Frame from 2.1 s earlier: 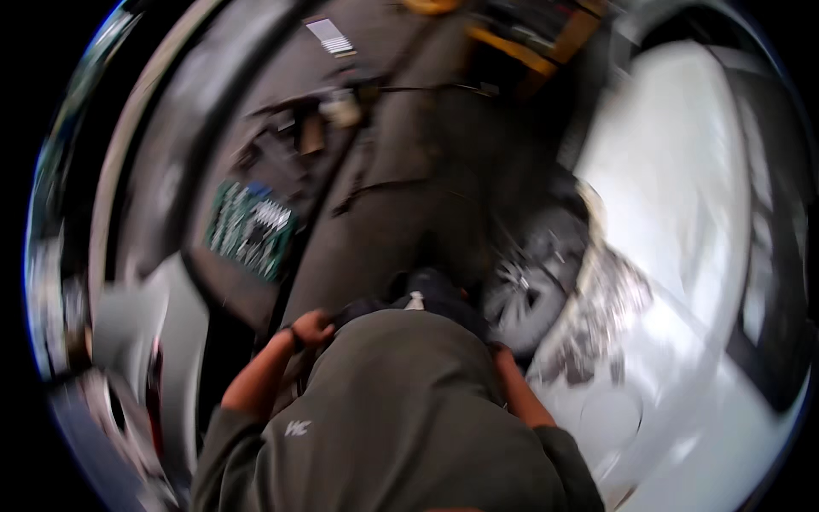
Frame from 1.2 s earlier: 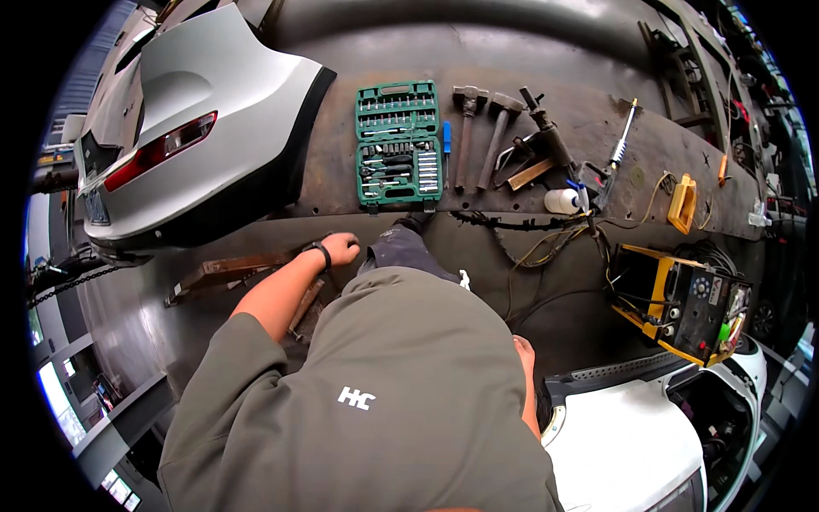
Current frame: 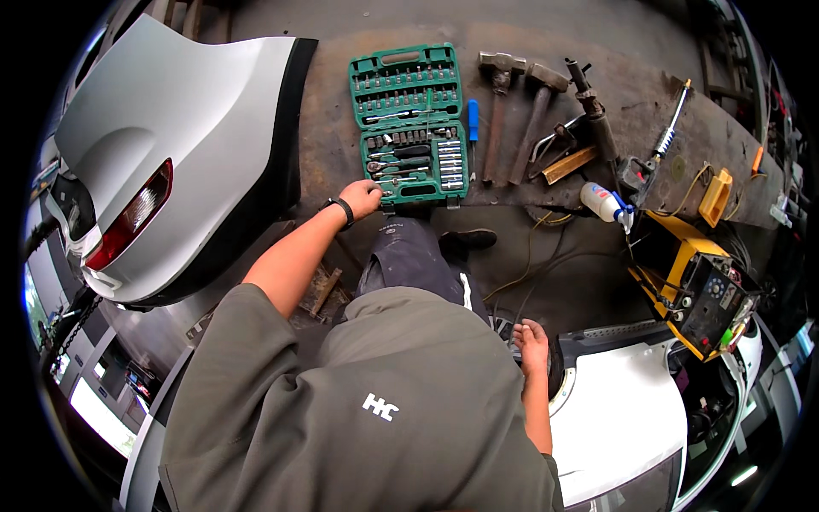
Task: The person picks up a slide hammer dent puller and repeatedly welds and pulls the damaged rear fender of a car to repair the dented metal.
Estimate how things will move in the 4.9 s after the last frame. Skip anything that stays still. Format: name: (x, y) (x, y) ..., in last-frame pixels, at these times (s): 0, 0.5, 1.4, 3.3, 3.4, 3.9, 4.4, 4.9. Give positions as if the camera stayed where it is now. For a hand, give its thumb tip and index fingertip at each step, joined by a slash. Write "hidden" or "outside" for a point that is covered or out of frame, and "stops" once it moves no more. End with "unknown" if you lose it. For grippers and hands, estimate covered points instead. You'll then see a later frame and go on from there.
slide hammer dent puller: (663, 145) (663, 145) (663, 145) (671, 318) (663, 329) (479, 400) (454, 398) (446, 373)
left hand: (378, 192)/(379, 193) (377, 192)/(379, 195) (552, 159)/(556, 161) (651, 324)/(649, 318) (646, 334)/(645, 329) (491, 391)/(499, 388) (486, 361)/(483, 355) (472, 314)/(460, 294)
right hand: (525, 327)/(523, 321) (521, 333)/(518, 328) (500, 367)/(499, 362) (411, 348)/(409, 340) (406, 344)/(404, 336) (461, 440)/(467, 423) (454, 420)/(460, 413) (455, 410)/(454, 405)

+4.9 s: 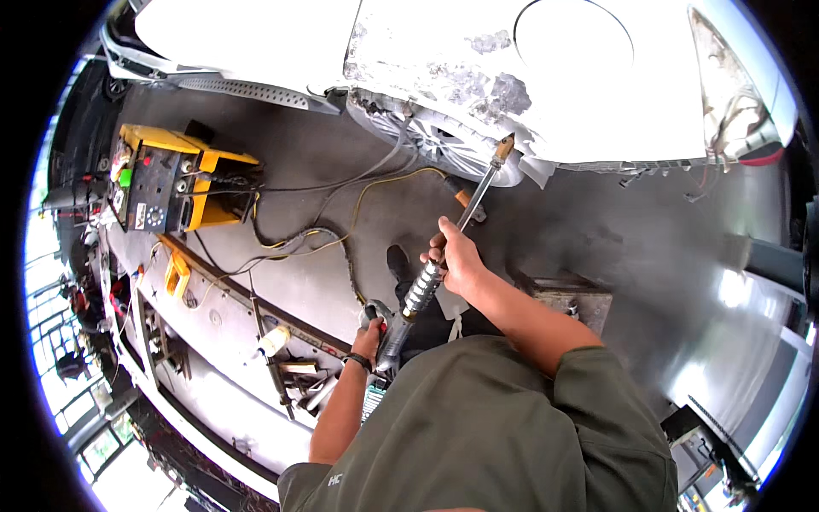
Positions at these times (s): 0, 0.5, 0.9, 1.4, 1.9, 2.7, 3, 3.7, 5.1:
slide hammer dent puller: (438, 256) (456, 259) (460, 257) (458, 256) (453, 287) (457, 264) (463, 263) (459, 268) (470, 265)
left hand: (378, 320)/(385, 330) (403, 342)/(400, 349) (405, 340)/(403, 353) (402, 348)/(395, 346) (387, 355)/(394, 359) (406, 348)/(399, 359) (413, 346)/(416, 352) (407, 353)/(410, 347) (421, 357)/(421, 351)
right hand: (445, 221)/(436, 244) (451, 225)/(448, 249) (451, 224)/(450, 247) (441, 230)/(446, 235) (433, 278)/(436, 281) (436, 258)/(440, 259) (455, 207)/(456, 215) (436, 258)/(438, 261) (471, 171)/(470, 178)

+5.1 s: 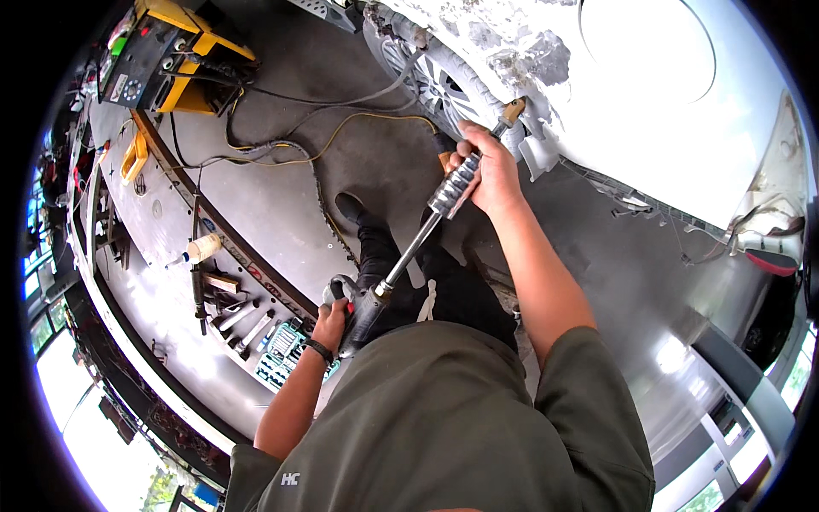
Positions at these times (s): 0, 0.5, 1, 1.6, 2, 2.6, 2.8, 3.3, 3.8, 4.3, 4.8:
slide hammer dent puller: (427, 230) (418, 228) (418, 224) (387, 246) (410, 220) (412, 223) (412, 223) (394, 255) (409, 221) (401, 227) (386, 254)
left hand: (345, 310)/(348, 303) (333, 309)/(335, 297) (333, 312)/(335, 298) (310, 319)/(318, 323) (329, 312)/(335, 300) (333, 301)/(345, 311) (330, 302)/(344, 311) (314, 325)/(329, 329) (331, 304)/(337, 310) (320, 307)/(335, 315) (305, 325)/(318, 330)
right hand: (471, 127)/(467, 135) (430, 164)/(433, 172) (400, 205)/(400, 207) (360, 239)/(360, 244) (387, 203)/(387, 207) (394, 205)/(394, 208) (419, 171)/(422, 177) (365, 247)/(361, 249) (389, 205)/(386, 209) (430, 148)/(427, 157) (352, 252)/(348, 253)

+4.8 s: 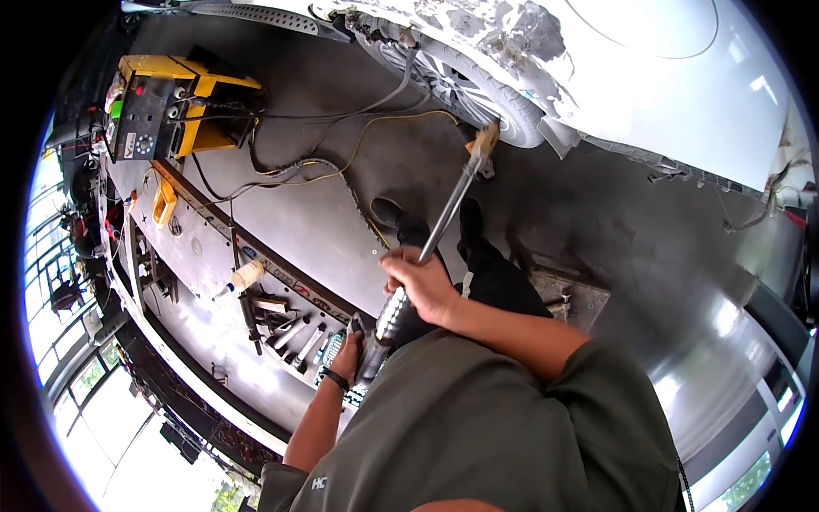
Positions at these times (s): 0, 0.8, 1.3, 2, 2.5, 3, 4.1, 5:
slide hammer dent puller: (425, 256) (447, 220) (431, 252) (451, 234) (455, 239) (449, 267) (454, 240) (454, 239)
left hand: (356, 334)/(370, 337) (376, 311)/(391, 315) (364, 348)/(370, 340) (384, 311)/(384, 314) (387, 333)/(386, 324) (377, 349)/(377, 348) (380, 335)/(387, 330) (385, 330)/(399, 331)
right hand: (386, 263)/(382, 264) (419, 208)/(418, 208) (397, 251)/(393, 252) (426, 211)/(423, 215) (452, 173)/(447, 172) (417, 260)/(415, 262) (449, 188)/(444, 188) (432, 223)/(435, 225)

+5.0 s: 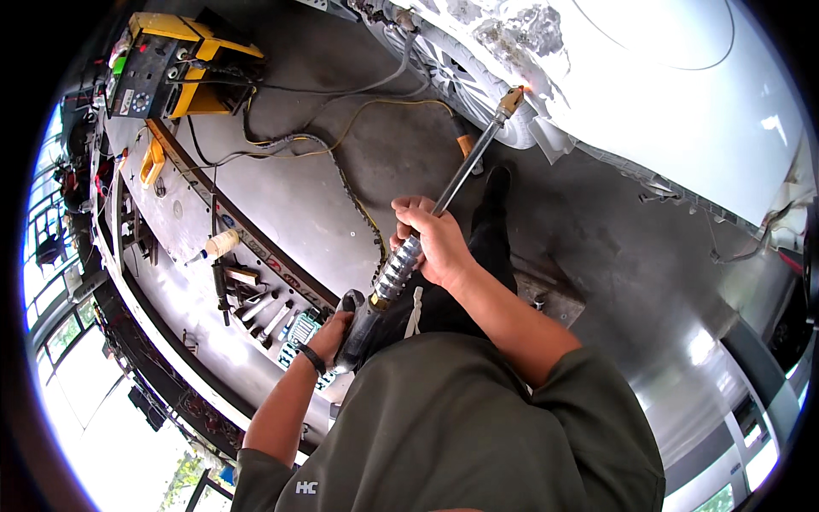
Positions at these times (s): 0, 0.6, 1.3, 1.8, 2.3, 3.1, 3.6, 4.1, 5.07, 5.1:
slide hammer dent puller: (426, 230) (415, 235) (408, 255) (420, 233) (414, 236) (415, 241) (415, 236) (406, 246) (419, 230) (416, 230)
left hand: (348, 315)/(363, 317) (328, 324)/(341, 334) (317, 336)/(327, 340) (339, 322)/(355, 333) (335, 330)/(353, 346) (334, 340)/(349, 346) (338, 334)/(352, 345) (327, 338)/(343, 349) (340, 329)/(358, 338) (338, 328)/(358, 339)
right hand: (401, 210)/(404, 213) (401, 208)/(391, 202) (376, 243)/(370, 242) (393, 214)/(391, 216) (398, 200)/(393, 200) (392, 217)/(381, 217) (392, 215)/(386, 212) (382, 232)/(372, 232) (399, 200)/(391, 198) (402, 194)/(394, 192)

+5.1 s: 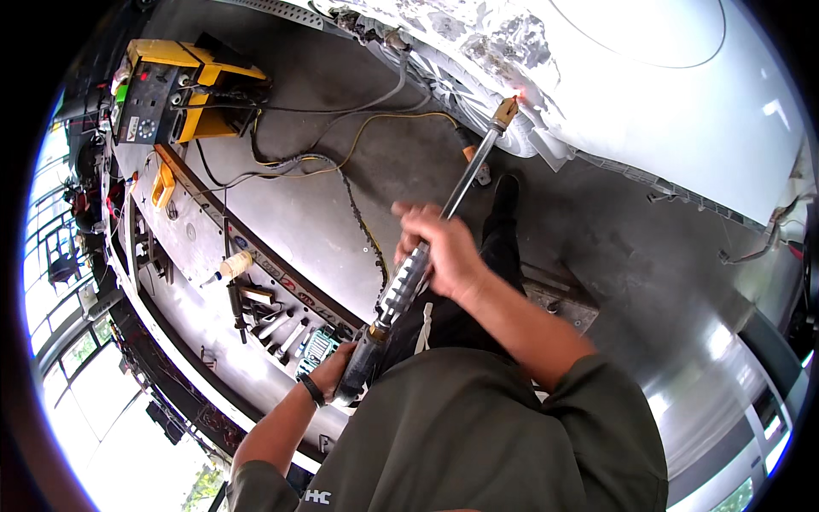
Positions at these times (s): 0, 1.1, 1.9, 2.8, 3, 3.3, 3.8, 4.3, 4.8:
left hand: (354, 343)/(373, 353) (357, 347)/(372, 351) (347, 334)/(367, 345) (355, 328)/(370, 336) (348, 331)/(367, 343) (347, 334)/(366, 343) (356, 330)/(372, 334) (369, 331)/(385, 335) (362, 346)/(382, 359)
right hand: (409, 216)/(401, 213) (399, 239)/(395, 240) (462, 145)/(447, 139) (394, 232)/(392, 232) (404, 212)/(399, 206) (470, 133)/(454, 127) (399, 238)/(397, 239) (405, 235)/(401, 235) (409, 231)/(405, 229)

